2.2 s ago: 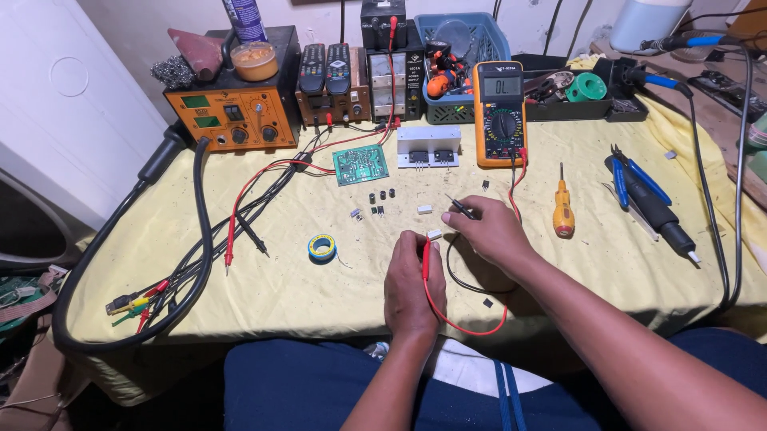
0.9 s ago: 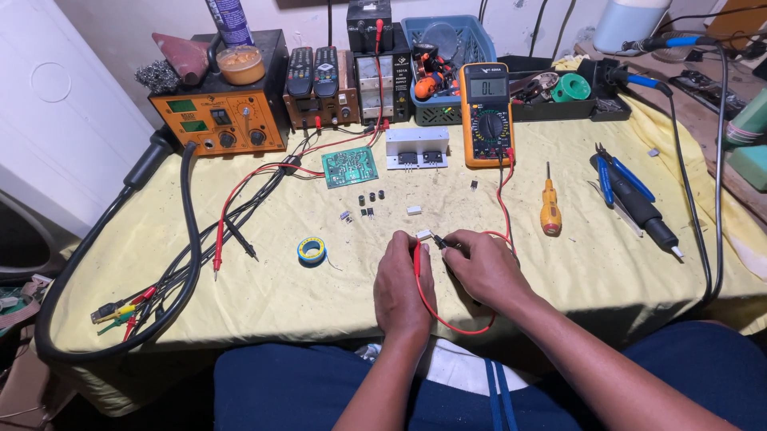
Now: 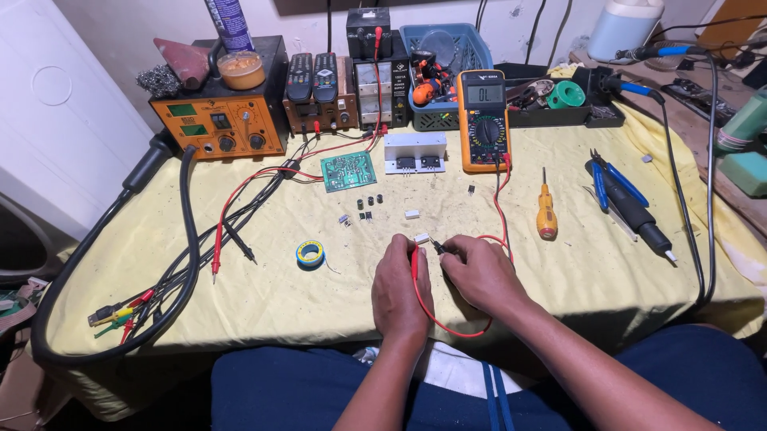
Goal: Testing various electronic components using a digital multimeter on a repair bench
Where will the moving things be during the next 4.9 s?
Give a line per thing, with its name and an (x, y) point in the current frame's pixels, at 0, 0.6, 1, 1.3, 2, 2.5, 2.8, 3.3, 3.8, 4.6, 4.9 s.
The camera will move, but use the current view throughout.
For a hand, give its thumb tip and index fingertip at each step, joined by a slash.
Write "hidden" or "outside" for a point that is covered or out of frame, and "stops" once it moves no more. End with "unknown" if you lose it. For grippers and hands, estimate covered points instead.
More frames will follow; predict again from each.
black multimeter probe: (441, 249) (441, 250) (441, 249) (441, 249) (440, 248) (441, 248) (441, 248) (470, 205) (499, 132) (492, 121) (494, 121)
right hand: (447, 256)/(440, 251) (444, 255)/(440, 252) (444, 257)/(440, 251) (444, 258)/(439, 251) (443, 256)/(439, 251) (444, 256)/(439, 250) (444, 256)/(439, 251) (471, 214)/(465, 211) (491, 138)/(499, 144) (484, 126)/(495, 138) (484, 126)/(496, 138)

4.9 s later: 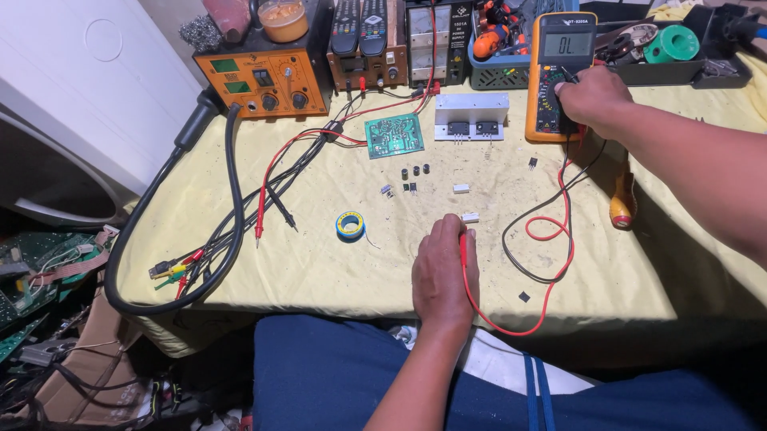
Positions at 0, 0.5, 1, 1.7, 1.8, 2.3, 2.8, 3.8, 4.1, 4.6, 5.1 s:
black multimeter probe: (569, 77) (549, 148) (489, 227) stops
right hand: (556, 83)/(569, 98) (551, 149)/(540, 162) (489, 241)/(490, 245) stops

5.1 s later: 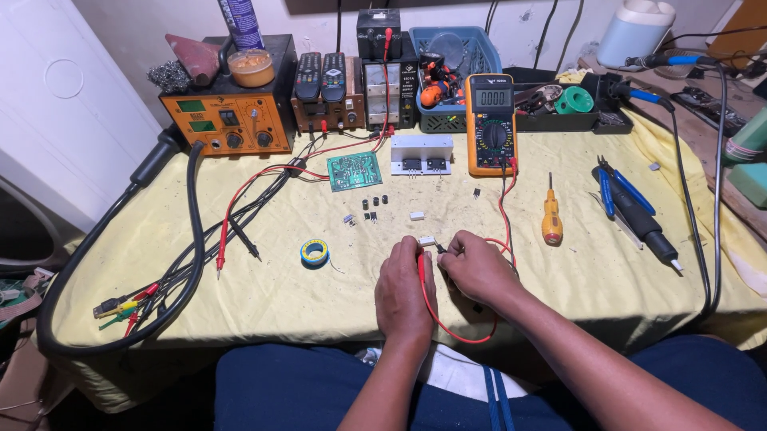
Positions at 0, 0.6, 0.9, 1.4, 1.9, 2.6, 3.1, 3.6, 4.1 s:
black multimeter probe: (442, 249) (484, 184) (510, 139) (504, 127) (506, 124) (457, 237) (444, 250) stops
right hand: (447, 260)/(449, 267) (488, 188)/(484, 192) (501, 150)/(505, 155) (492, 129)/(502, 140) (495, 128)/(502, 137) (465, 246)/(464, 257) (449, 258)/(452, 269) stops

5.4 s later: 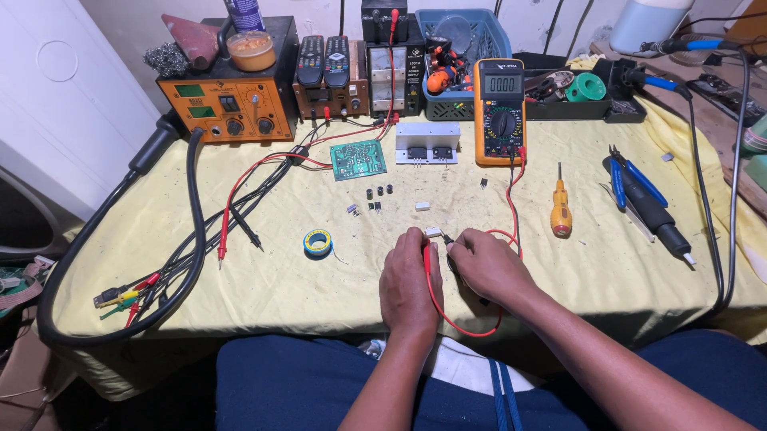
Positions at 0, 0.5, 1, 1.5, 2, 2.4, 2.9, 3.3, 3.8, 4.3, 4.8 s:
black multimeter probe: (448, 239) (496, 179) (517, 115) (514, 119) (511, 120) (512, 155) (452, 244) stops
right hand: (456, 248)/(457, 264) (502, 185)/(491, 191) (499, 131)/(510, 124) (504, 128)/(508, 115) (508, 129)/(508, 111) (518, 151)/(515, 146) (455, 259)/(456, 265) (457, 251)/(457, 259) (453, 257)/(451, 267) (451, 252)/(457, 263) (452, 252)/(456, 262)

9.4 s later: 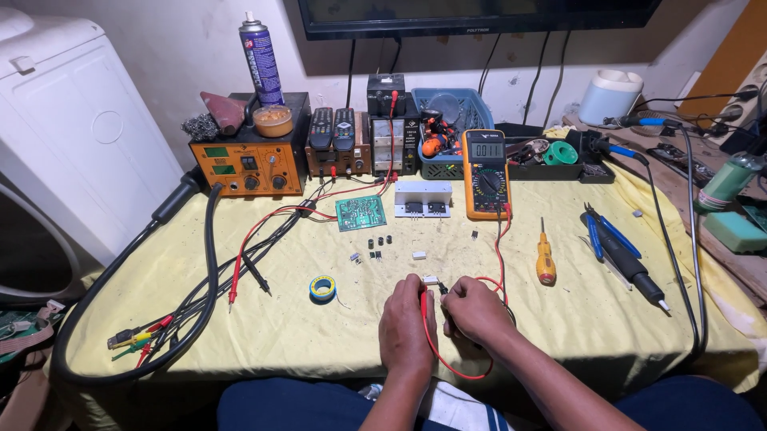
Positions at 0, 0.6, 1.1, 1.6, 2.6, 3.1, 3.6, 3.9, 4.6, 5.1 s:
black multimeter probe: (445, 289) (448, 270) (456, 228) (432, 248) (448, 301) stops
white ceramic resistor: (430, 279) (430, 279) (443, 239) stops
white ceramic resistor: (419, 255) (419, 255) (419, 255) (418, 257) (431, 289) stops
right hand: (449, 300)/(452, 309) (441, 285)/(442, 281) (445, 243)/(447, 240) (421, 263)/(422, 255) (454, 314)/(454, 308) stops

